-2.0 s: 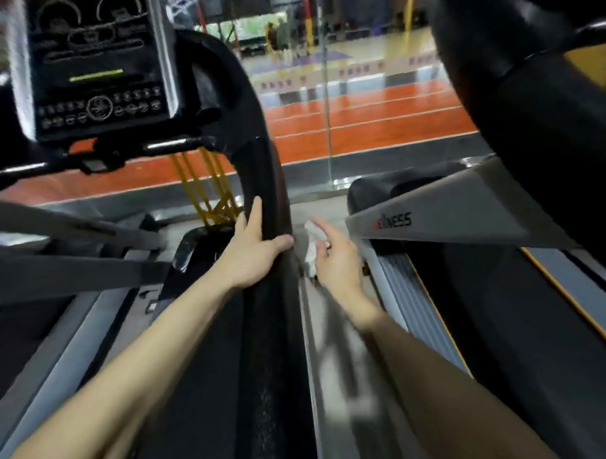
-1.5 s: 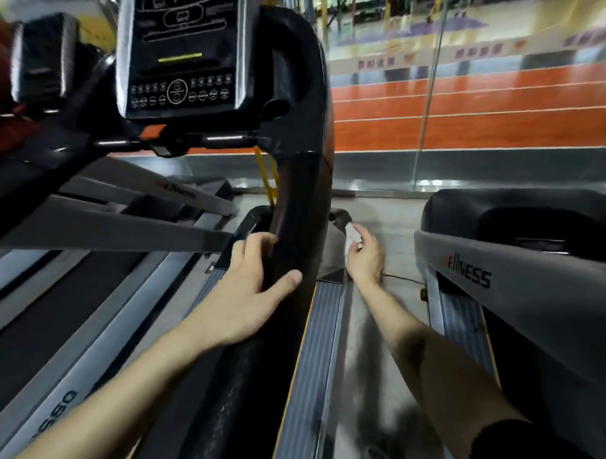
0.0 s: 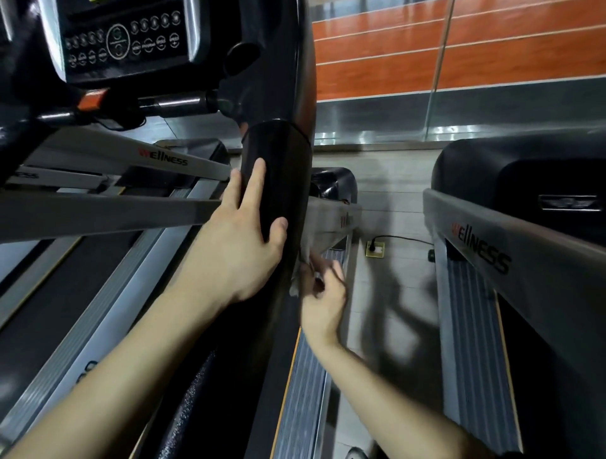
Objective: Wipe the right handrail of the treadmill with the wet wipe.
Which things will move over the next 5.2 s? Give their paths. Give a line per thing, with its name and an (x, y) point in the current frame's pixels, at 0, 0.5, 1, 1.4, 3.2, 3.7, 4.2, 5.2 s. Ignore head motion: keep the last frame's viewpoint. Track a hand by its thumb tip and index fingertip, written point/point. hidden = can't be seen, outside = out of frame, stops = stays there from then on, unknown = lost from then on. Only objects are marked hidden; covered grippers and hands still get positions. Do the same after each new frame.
white wet wipe: (305, 265) (324, 229) (317, 203) (329, 199) (308, 212) (317, 205) (324, 200) (336, 219)
left hand: (282, 218)/(259, 156) (284, 218)/(258, 156) (293, 193)/(270, 123) (314, 102)/(321, 68) unknown
right hand: (310, 264)/(308, 251) (322, 238)/(316, 238) (322, 214)/(314, 200) (329, 208)/(324, 203) (329, 207)/(318, 211) (333, 201)/(322, 207) (337, 200)/(325, 203) (330, 225)/(328, 226)

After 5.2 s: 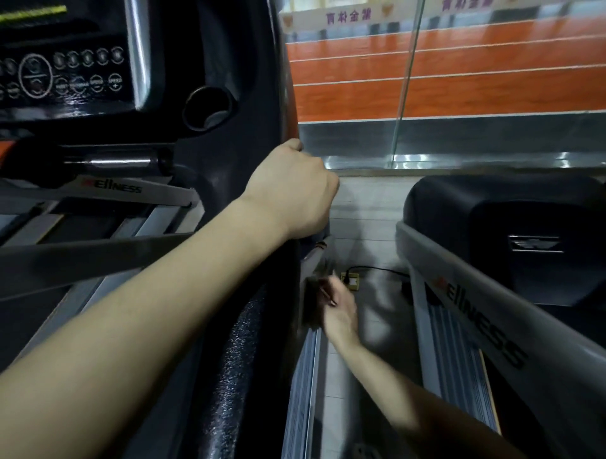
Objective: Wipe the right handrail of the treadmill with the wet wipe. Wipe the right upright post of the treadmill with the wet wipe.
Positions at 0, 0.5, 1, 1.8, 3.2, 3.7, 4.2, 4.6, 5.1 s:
white wet wipe: (322, 289) (318, 316) outside outside outside outside outside (292, 454) (337, 345)
left hand: (312, 198)/(305, 204) (282, 296)/(304, 274) outside outside outside outside outside outside (323, 404)/(319, 399)
right hand: (316, 296)/(314, 299) (308, 310)/(305, 301) outside outside outside outside outside (299, 445)/(292, 452) (348, 344)/(338, 343)

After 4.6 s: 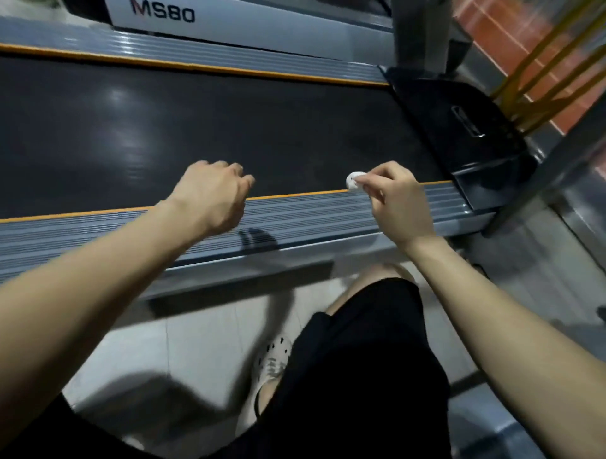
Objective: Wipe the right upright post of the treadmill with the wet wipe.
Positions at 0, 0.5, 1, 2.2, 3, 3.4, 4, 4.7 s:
white wet wipe: (355, 181) (533, 191) outside outside outside outside outside outside
left hand: (242, 196)/(242, 189) (454, 188)/(448, 187) (517, 160)/(506, 151) outside outside outside outside outside
right hand: (371, 185)/(356, 180) (543, 209)/(536, 192) outside outside outside outside outside outside

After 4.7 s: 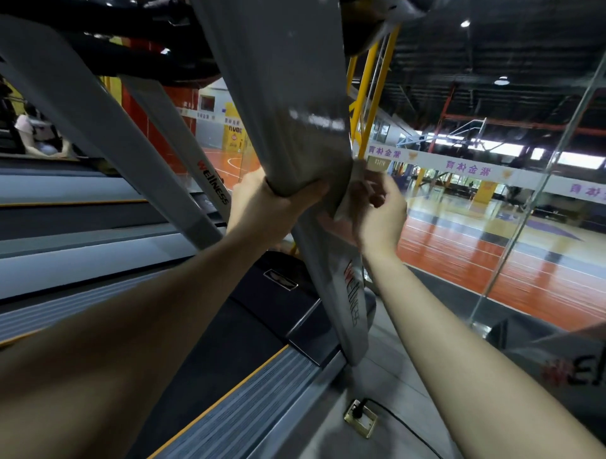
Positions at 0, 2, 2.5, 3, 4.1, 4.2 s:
white wet wipe: (347, 199) hidden (347, 291) (363, 258) (344, 342) (339, 323)

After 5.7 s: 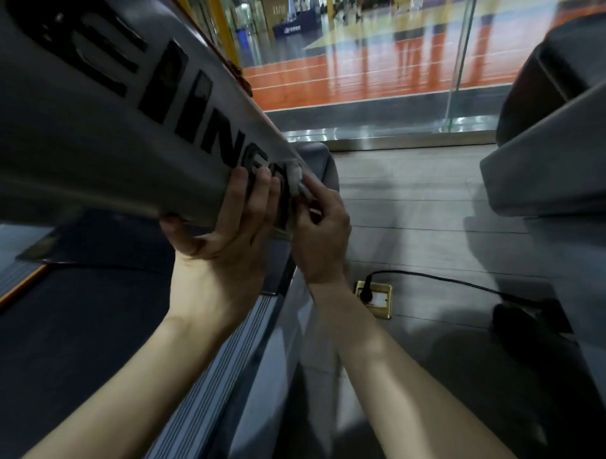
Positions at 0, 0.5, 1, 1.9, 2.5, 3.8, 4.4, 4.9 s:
white wet wipe: (294, 180) (313, 189) (296, 142) (322, 202) (316, 218) (333, 230) (343, 220) (337, 221)
left hand: (251, 236)/(259, 178) (241, 239)/(262, 181) (246, 233)/(255, 187) (296, 317)/(294, 295) (284, 314)/(293, 308) (283, 316)/(291, 314) stops
right hand: (301, 196)/(302, 176) (315, 191)/(308, 183) (306, 160)/(298, 140) (319, 201)/(316, 192) (315, 229)/(315, 217) (332, 240)/(332, 229) (343, 230)/(340, 218) (342, 233)/(338, 222)

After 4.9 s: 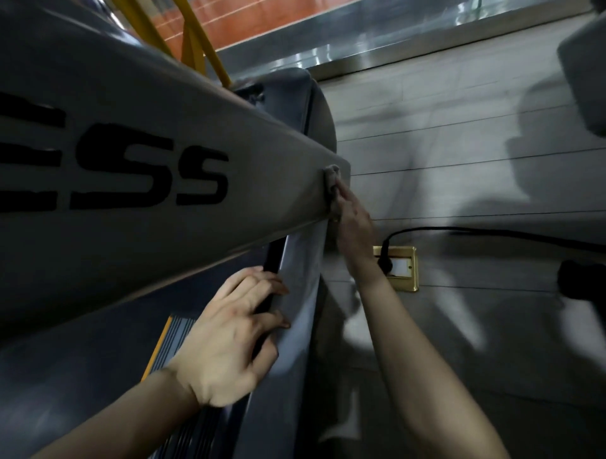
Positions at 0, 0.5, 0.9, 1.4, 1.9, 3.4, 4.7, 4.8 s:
white wet wipe: (332, 180) (330, 190) (333, 183) (327, 164) (320, 144) (289, 179) outside outside
left hand: (268, 346)/(283, 336) (298, 309)/(296, 313) (292, 311)/(300, 312) (286, 317)/(300, 315) (284, 313)/(301, 314) (284, 311)/(285, 311) (206, 455)/outside outside
right hand: (342, 197)/(335, 180) (322, 220)/(332, 190) (334, 216)/(341, 186) unknown

